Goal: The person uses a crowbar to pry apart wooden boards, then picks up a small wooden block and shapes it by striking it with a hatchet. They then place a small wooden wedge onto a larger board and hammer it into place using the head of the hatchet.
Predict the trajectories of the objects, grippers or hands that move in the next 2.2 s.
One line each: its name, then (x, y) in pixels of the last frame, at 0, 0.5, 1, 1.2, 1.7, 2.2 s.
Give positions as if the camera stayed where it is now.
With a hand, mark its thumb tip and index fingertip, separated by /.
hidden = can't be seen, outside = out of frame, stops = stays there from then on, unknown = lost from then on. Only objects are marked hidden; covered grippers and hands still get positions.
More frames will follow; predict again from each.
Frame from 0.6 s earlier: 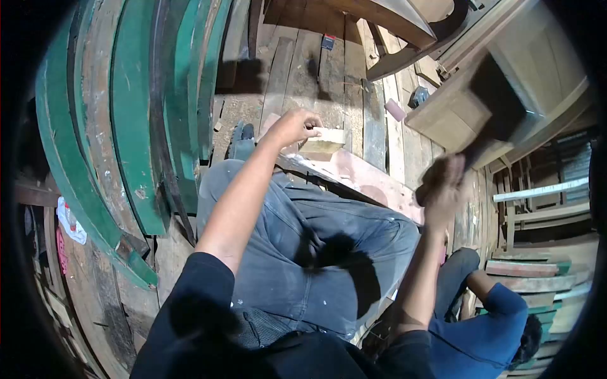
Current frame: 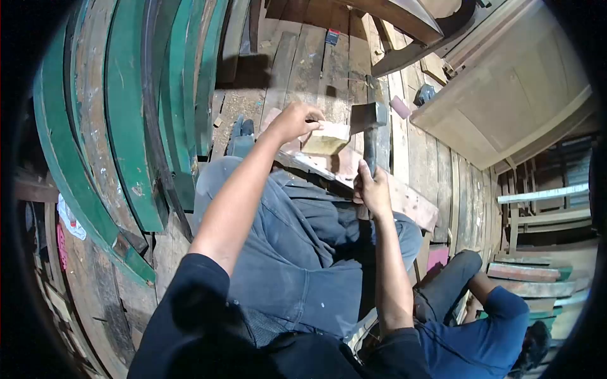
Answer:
hatchet with dark handle: (370, 145) (369, 153) (365, 154) (367, 152) (556, 199) (376, 146)
right hand: (365, 162)/(363, 174) (354, 171)/(355, 184) (354, 170)/(352, 184) (353, 173)/(351, 185) (531, 212)/(499, 183) (368, 165)/(362, 180)

